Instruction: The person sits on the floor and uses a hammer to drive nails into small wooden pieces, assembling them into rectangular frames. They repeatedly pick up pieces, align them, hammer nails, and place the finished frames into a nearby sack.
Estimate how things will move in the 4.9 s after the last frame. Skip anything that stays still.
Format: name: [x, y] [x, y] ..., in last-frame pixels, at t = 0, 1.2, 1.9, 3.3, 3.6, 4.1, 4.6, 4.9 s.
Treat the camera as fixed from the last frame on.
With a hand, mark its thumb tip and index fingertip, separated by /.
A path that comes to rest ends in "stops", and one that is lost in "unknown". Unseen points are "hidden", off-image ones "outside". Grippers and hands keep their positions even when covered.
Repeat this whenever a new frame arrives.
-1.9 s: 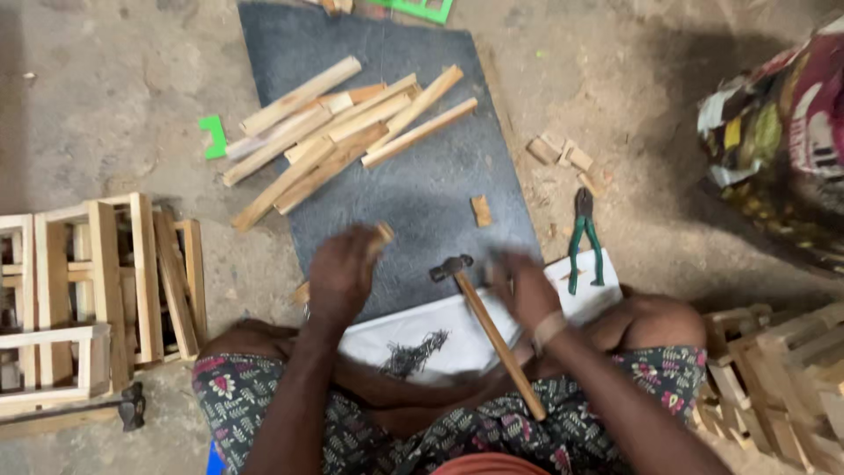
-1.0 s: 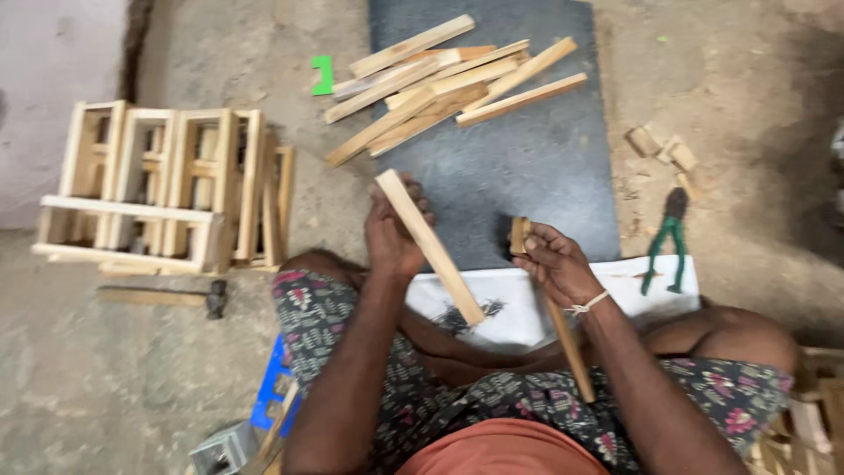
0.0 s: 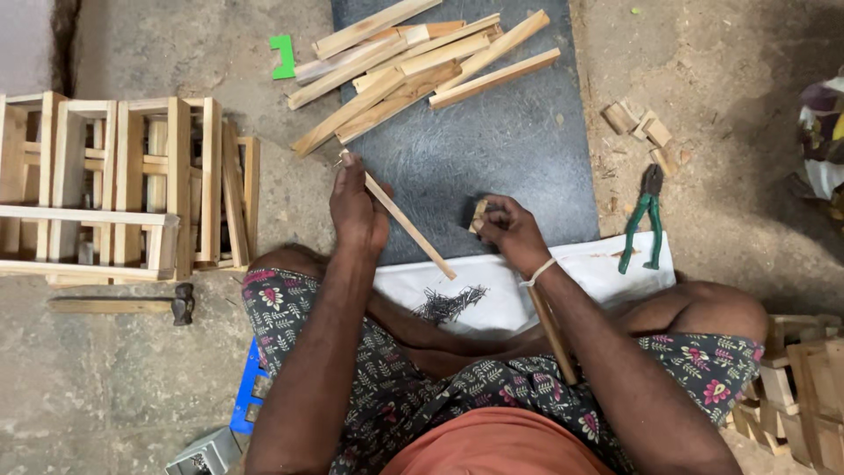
hammer with brown wooden handle: [542, 306] hidden [600, 231] [558, 263] stops
pale wooden slat: [398, 215] [381, 215] [379, 213] [402, 204] [390, 197] [373, 223] [389, 225] [391, 219]
small brown wooden block: [480, 216] [458, 217] hidden hidden hidden hidden hidden hidden
small pale wooden block: [657, 131] [657, 131] [657, 131] [608, 121] [499, 189] [466, 219] [478, 222] hidden
left hand: [348, 158]/[362, 162] [460, 225]/[448, 194] [451, 228]/[445, 200] [449, 221]/[453, 191] [446, 200]/[442, 165] [452, 226]/[444, 191] [456, 233]/[453, 204] [459, 236]/[461, 206]
right hand: [477, 223]/[480, 200] [462, 215]/[455, 196] [584, 302]/[582, 292] [609, 136]/[588, 128] [490, 192]/[491, 188] [466, 231]/[460, 215] [464, 227]/[460, 211] [515, 247]/[519, 219]

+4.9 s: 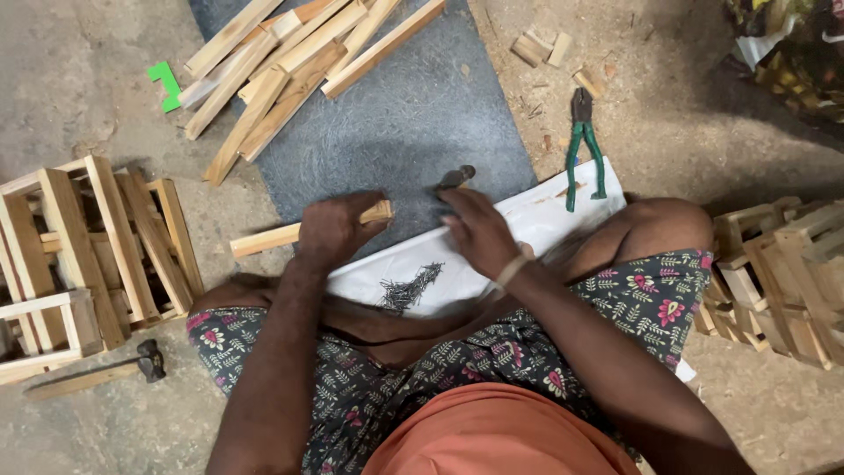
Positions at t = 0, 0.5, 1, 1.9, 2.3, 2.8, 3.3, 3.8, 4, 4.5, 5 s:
hammer with brown wooden handle: [491, 237] [486, 240] [470, 224] [483, 238] [483, 238] [483, 238] [483, 238] [483, 238] [483, 238] [482, 242] [476, 230]
pale wooden slat: [311, 228] [310, 225] [311, 228] [316, 220] [324, 210] [317, 210] [316, 210] [311, 222] stops
small brown wooden block: hidden hidden hidden [246, 244] [255, 228] [245, 230] [244, 230] [234, 233] [227, 232] hidden hidden
small pale wooden block: hidden hidden hidden hidden [390, 189] [384, 189] [384, 184] [384, 204] [378, 201] hidden hidden
orange-tinted wooden slat: [384, 47] [384, 47] [384, 47] [384, 47] [379, 52] [369, 80] [407, 170] [360, 111] [348, 275] [306, 211] [306, 213]
left hand: [387, 225]/[381, 194] [387, 225]/[382, 198] [388, 219]/[380, 195] [368, 212]/[365, 190] [372, 212]/[368, 193] [372, 212]/[365, 195] [365, 207]/[362, 195] [386, 236]/[376, 204] [402, 278]/[418, 251] [394, 217]/[384, 184] [389, 212]/[383, 183]
right hand: [447, 221]/[441, 192] [490, 268]/[493, 272] [496, 258]/[507, 243] [347, 242]/[341, 159] [438, 21]/[427, 2] [418, 65]/[406, 45] [467, 188]/[450, 193] [429, 176]/[427, 152] [428, 289]/[436, 246] [483, 283]/[490, 248] [490, 268]/[484, 262]

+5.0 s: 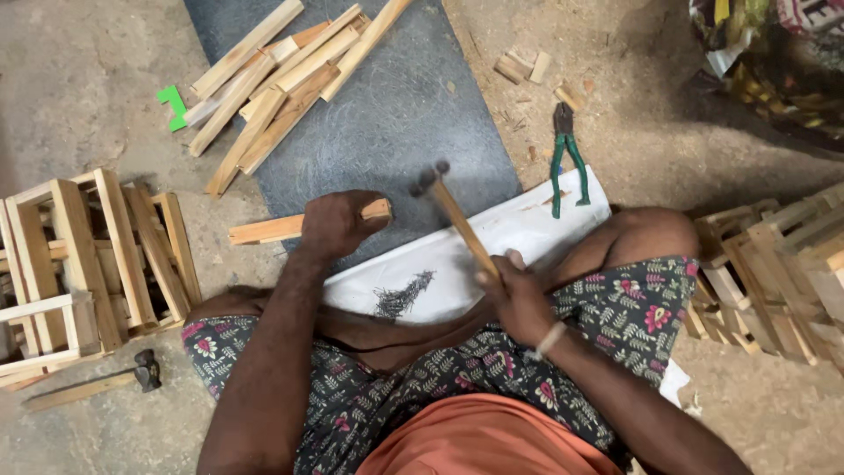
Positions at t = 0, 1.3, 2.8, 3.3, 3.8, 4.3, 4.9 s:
hammer with brown wooden handle: [471, 239] [485, 241] [472, 211] [497, 204] [514, 237] [500, 239] [482, 259]
pale wooden slat: [313, 230] [319, 220] [316, 220] [336, 244] [337, 250] outside hidden
orange-tinted wooden slat: [310, 223] [313, 209] [315, 212] [327, 207] [331, 208] outside hidden
left hand: [388, 222]/[382, 195] [395, 211]/[377, 172] [397, 206]/[386, 182] [394, 246]/[352, 184] [377, 251]/[368, 190] [108, 302]/[43, 249] [272, 129]/[240, 97]
right hand: [485, 274]/[479, 268] [484, 268]/[485, 274] [493, 253]/[507, 249] [501, 243]/[497, 257] [515, 266]/[512, 273] [492, 273]/[493, 276] [483, 293]/[489, 287]

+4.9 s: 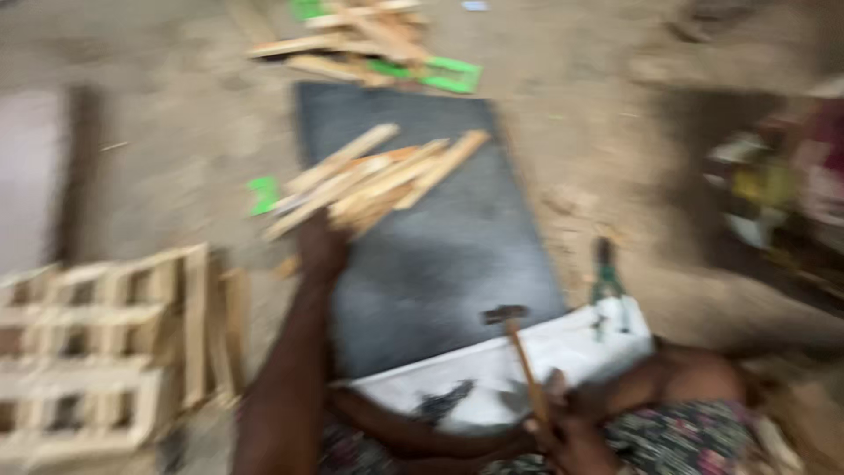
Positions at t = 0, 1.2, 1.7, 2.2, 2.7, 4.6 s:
hammer with brown wooden handle: [529, 376] [546, 396] stops
tan wooden slat: [330, 237] [430, 325] [428, 355] [425, 408] [425, 395] [394, 331]
small wooden block: hidden [535, 305] [508, 324] [508, 321] [489, 328] [486, 348]
left hand: [347, 230]/[325, 201] [423, 331]/[407, 310] [347, 322]/[374, 306] [353, 367]/[381, 351] [373, 365]/[405, 351] [328, 309]/[339, 309]
right hand: [534, 416]/[537, 408] [549, 299]/[531, 286] [516, 327]/[505, 308] [515, 334]/[510, 310] [496, 340]/[495, 312] [495, 355]/[489, 339]

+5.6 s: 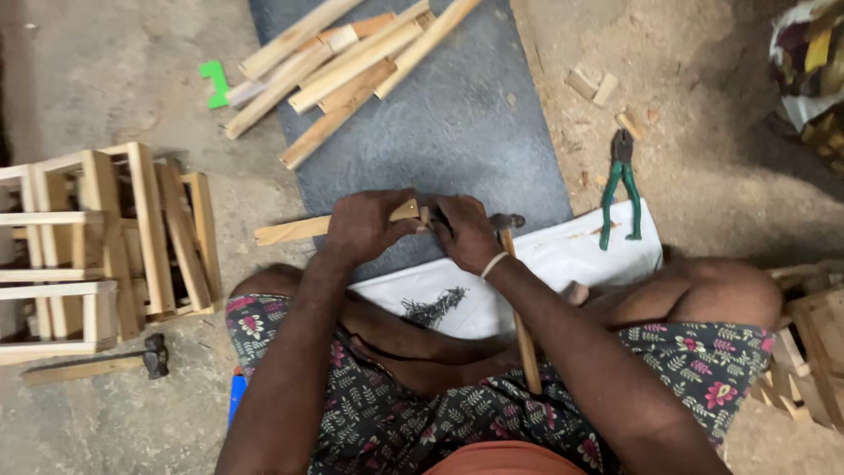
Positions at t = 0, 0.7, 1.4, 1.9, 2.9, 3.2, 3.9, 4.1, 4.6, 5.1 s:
hammer with brown wooden handle: [518, 303] [524, 302] [497, 255] [554, 288] [554, 288] [554, 288] [534, 287] [529, 287] [518, 286] [502, 270]
tan wooden slat: [336, 223] [348, 224] [335, 221] [341, 197] [385, 236] [356, 220] [348, 216] [355, 219] stops
small tan wooden block: [582, 84] [582, 84] [582, 84] [582, 84] [488, 174] [460, 202] [437, 206] [441, 209] hidden hidden
left hand: [422, 227]/[413, 190] [425, 229]/[418, 202] [413, 223]/[407, 194] [349, 166]/[326, 149] [449, 259]/[449, 234] [406, 207]/[402, 174] [433, 225]/[428, 193] [436, 223]/[429, 196] [433, 226]/[429, 202] [434, 226]/[425, 202]
right hand: [439, 223]/[431, 201] [509, 322]/[499, 322] [513, 292]/[525, 285] [558, 286]/[557, 278] [588, 117]/[586, 95] [476, 214]/[471, 192] [443, 216]/[436, 194] [444, 226]/[440, 194] [519, 319]/[512, 324] [524, 296]/[536, 288]

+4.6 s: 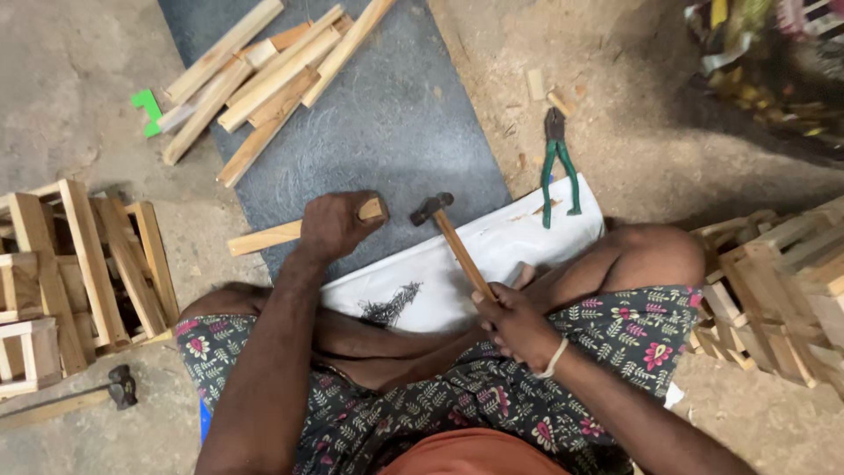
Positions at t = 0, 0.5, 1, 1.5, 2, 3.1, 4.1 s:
hammer with brown wooden handle: [470, 268] [447, 253] [465, 225] [477, 266] stops
tan wooden slat: [306, 228] [306, 230] [298, 219] [307, 228] [308, 228] [322, 236] [316, 233]
small wooden block: hidden hidden hidden [232, 248] [229, 252] [251, 257] hidden
brown-grained wooden slat: [266, 128] [266, 128] [266, 128] [266, 128] [236, 133] [400, 266] [297, 220]
yellowish wooden slat: [350, 47] [350, 47] [350, 47] [350, 47] [326, 64] [345, 123] [345, 123]
left hand: [383, 221]/[377, 198] [385, 221]/[374, 199] [381, 219]/[374, 194] [348, 228]/[343, 213] [344, 231]/[334, 218] [350, 236]/[356, 230] [379, 206]/[368, 172]
right hand: [475, 299]/[471, 306] [473, 275]/[484, 266] [488, 283]/[505, 288] [381, 175]/[376, 142] [325, 117]/[314, 95] [483, 301]/[490, 293] [468, 306]/[486, 253]

